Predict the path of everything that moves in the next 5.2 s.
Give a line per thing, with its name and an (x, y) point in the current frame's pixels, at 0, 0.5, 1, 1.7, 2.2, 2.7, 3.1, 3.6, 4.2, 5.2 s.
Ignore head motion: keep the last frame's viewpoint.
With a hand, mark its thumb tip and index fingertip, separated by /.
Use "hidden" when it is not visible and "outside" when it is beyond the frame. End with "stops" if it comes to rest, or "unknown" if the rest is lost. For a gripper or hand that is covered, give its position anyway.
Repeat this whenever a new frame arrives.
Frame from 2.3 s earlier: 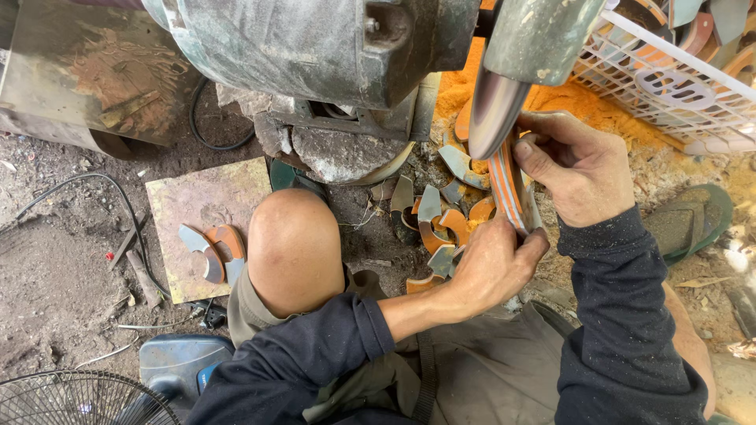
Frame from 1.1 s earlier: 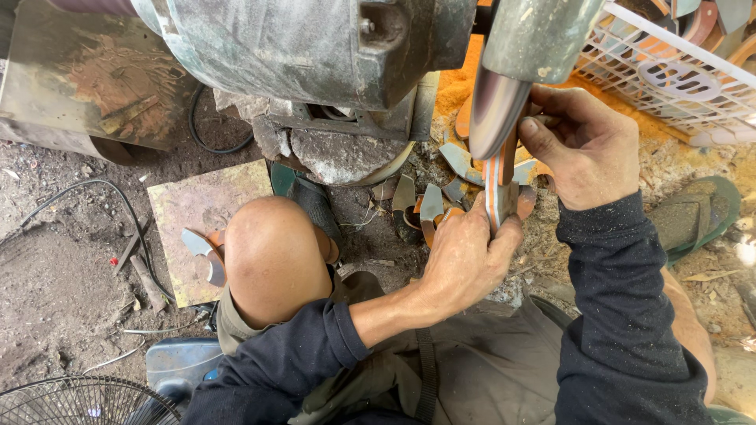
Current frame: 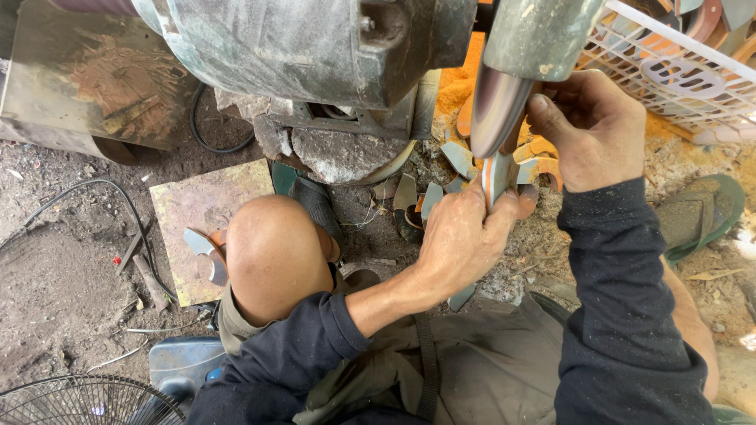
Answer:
curved brown-handled blade piece with orange edges: (499, 168) (499, 201) (556, 152) (525, 125) (535, 111) (538, 102) (515, 130) (501, 155) (495, 172) (523, 197)
left hand: (511, 196)/(514, 200) (443, 205)/(453, 176) (529, 218)/(524, 182) (504, 160)/(511, 161) (505, 158)/(514, 168) (507, 159)/(525, 170) (509, 164)/(526, 168) (512, 176)/(532, 170) (517, 197)/(531, 184) (478, 237)/(468, 178)
right hand: (538, 99)/(541, 86) (528, 211)/(503, 180) (600, 139)/(570, 132) (569, 109)/(549, 119) (571, 98)/(549, 103) (558, 93)/(547, 99) (540, 94)/(539, 98) (524, 108)/(528, 104) (511, 136)/(522, 129) (536, 191)/(526, 181)

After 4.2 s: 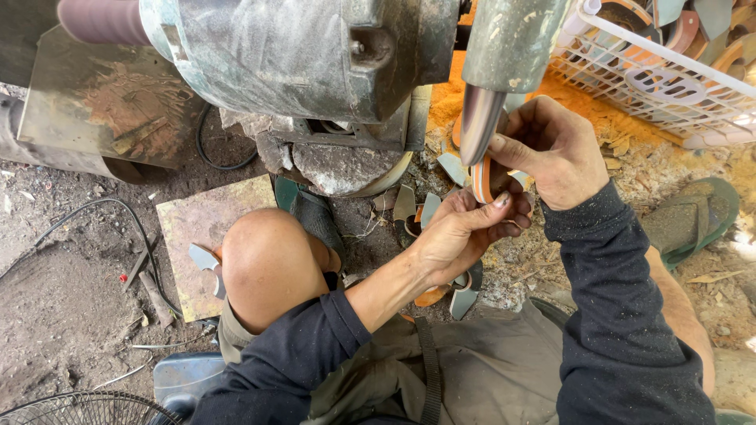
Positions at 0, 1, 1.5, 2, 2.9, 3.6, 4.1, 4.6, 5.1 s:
curved brown-handled blade piece with orange edges: (483, 175) (511, 199) (495, 170) (486, 152) (483, 154) (467, 171) (465, 174) (459, 179) (456, 191)
left hand: (503, 198)/(517, 186) (469, 238)/(456, 180) (452, 206)/(438, 191) (453, 192)/(435, 186) (447, 189)/(433, 176) (442, 193)/(427, 178) (440, 195)/(421, 185) (433, 199)/(412, 192) (425, 217)/(409, 214)
right hand: (496, 141)/(507, 134) (524, 193)/(515, 184) (580, 143)/(514, 142) (498, 159)/(537, 99) (492, 153)/(522, 96) (483, 162)/(509, 114) (479, 168)/(503, 122) (475, 176)/(496, 135) (469, 196)/(487, 159)

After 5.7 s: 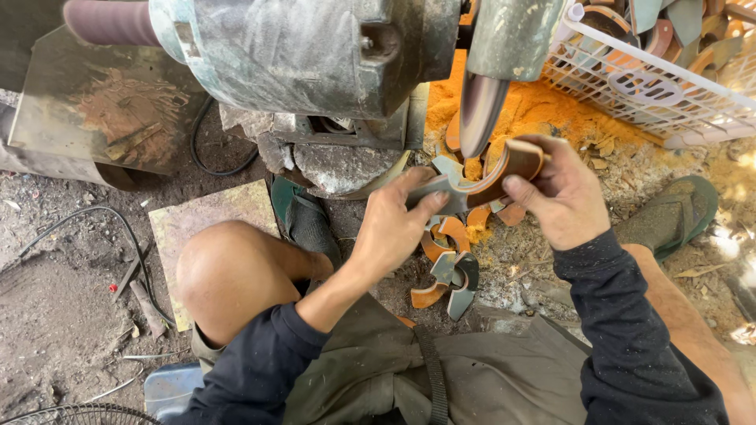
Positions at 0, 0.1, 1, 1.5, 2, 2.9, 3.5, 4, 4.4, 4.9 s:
curved brown-handled blade piece with orange edges: (482, 191) (485, 189) (464, 159) (469, 160) (485, 163) (479, 175) (483, 187) (494, 183) (670, 88) (665, 58)
left hand: (444, 196)/(434, 171) (452, 193)/(442, 173) (446, 167)/(449, 170) (439, 164)/(439, 171) (439, 166)/(439, 171) (429, 171)/(432, 176) (431, 187)/(424, 175) (449, 182)/(443, 162) (448, 213)/(434, 190) (444, 209)/(435, 192)
right hand: (510, 184)/(521, 143) (517, 173)/(527, 128) (512, 145)/(526, 86) (500, 153)/(521, 91) (504, 162)/(527, 104) (489, 187)/(516, 132) (498, 203)/(525, 150) (528, 175)/(535, 149) (715, 132)/(693, 120) (465, 221)/(471, 212)

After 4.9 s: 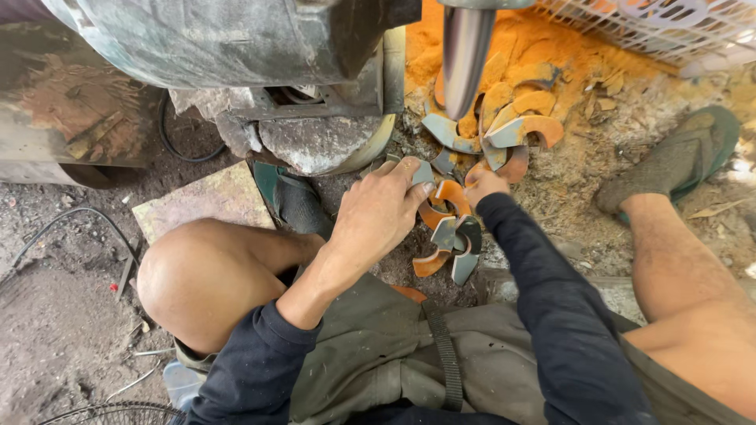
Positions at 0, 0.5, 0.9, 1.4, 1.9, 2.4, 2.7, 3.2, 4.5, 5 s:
curved orange-handled blade piece: (456, 210) (460, 192) (480, 146) (527, 131) (529, 117) (526, 130) (520, 153) (516, 139) (508, 135) (505, 141)
left hand: (427, 184)/(417, 165) (431, 191)/(421, 173) (495, 197)/(498, 202) (558, 181)/(576, 184) (557, 164)/(568, 174) (550, 178)/(564, 186) (536, 203)/(548, 204) (525, 199)/(473, 149) (551, 170)/(540, 143) (551, 186)/(544, 186)
right hand: (461, 188)/(467, 178) (458, 180)/(467, 153) (490, 143)/(508, 88) (500, 95)/(487, 72) (497, 70)/(484, 48) (489, 88)/(476, 69) (506, 126)/(491, 108) (537, 97)/(549, 85) (507, 108)/(492, 85) (507, 104)/(494, 75)

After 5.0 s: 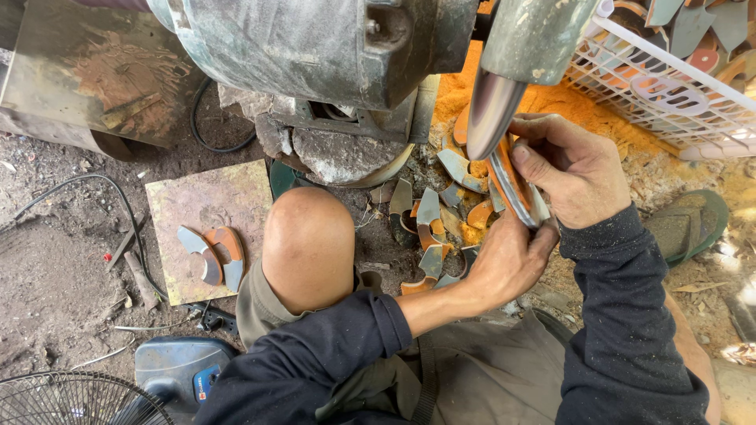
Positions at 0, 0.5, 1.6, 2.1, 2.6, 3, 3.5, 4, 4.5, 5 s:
curved orange-handled blade piece: (512, 185) (506, 190) (502, 182) (499, 177) (500, 168) (501, 163) (501, 164) (511, 183) (551, 217) (505, 221)
left hand: (546, 231)/(540, 230) (536, 238)/(530, 244) (517, 227)/(520, 218) (515, 216)/(522, 217) (521, 200)/(517, 219) (523, 195)/(511, 221) (519, 200)/(513, 214) (511, 249)/(511, 226) (488, 244)/(485, 194) (465, 237)/(479, 185)
right hand: (518, 153)/(510, 126) (520, 153)/(517, 123) (522, 136)/(526, 112) (523, 125)/(529, 102) (526, 115)/(533, 99) (530, 106)/(536, 95) (527, 111)/(539, 95) (543, 155)/(540, 132) (627, 166)/(594, 152) (539, 241)/(521, 210)

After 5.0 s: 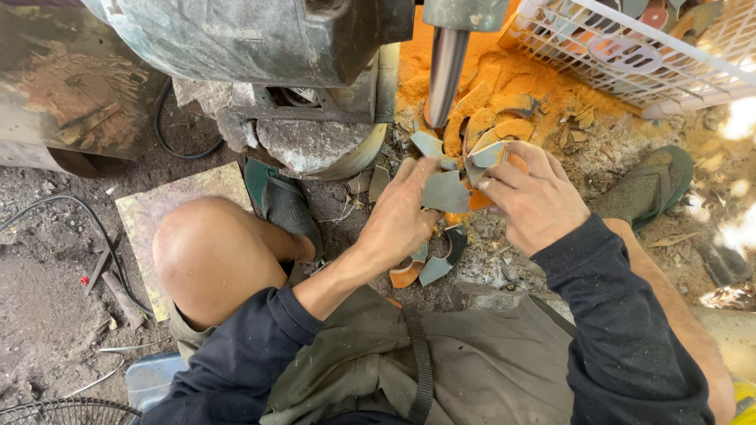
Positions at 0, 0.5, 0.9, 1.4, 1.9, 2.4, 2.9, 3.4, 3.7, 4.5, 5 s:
curved orange-handled blade piece: (470, 192) (518, 149) (498, 130) (475, 101) (482, 88) (484, 82) (472, 95) (466, 112) (463, 122) (458, 141) (500, 152)
left hand: (432, 212)/(439, 158) (446, 206)/(444, 187) (474, 164)/(480, 167) (453, 132)/(459, 135) (460, 128)/(469, 135) (458, 129)/(477, 137) (462, 132)/(483, 138) (470, 143)/(489, 147) (470, 150)/(488, 148) (471, 174)/(486, 169) (446, 213)/(434, 181)
right hand: (506, 209)/(485, 180) (523, 165)/(509, 156) (537, 108)/(509, 119) (517, 83)/(491, 96) (517, 72)/(497, 84) (508, 62)/(494, 79) (491, 63)/(489, 75) (475, 78)/(481, 84) (469, 87)/(478, 91) (456, 113)/(471, 113) (530, 124)/(494, 138)

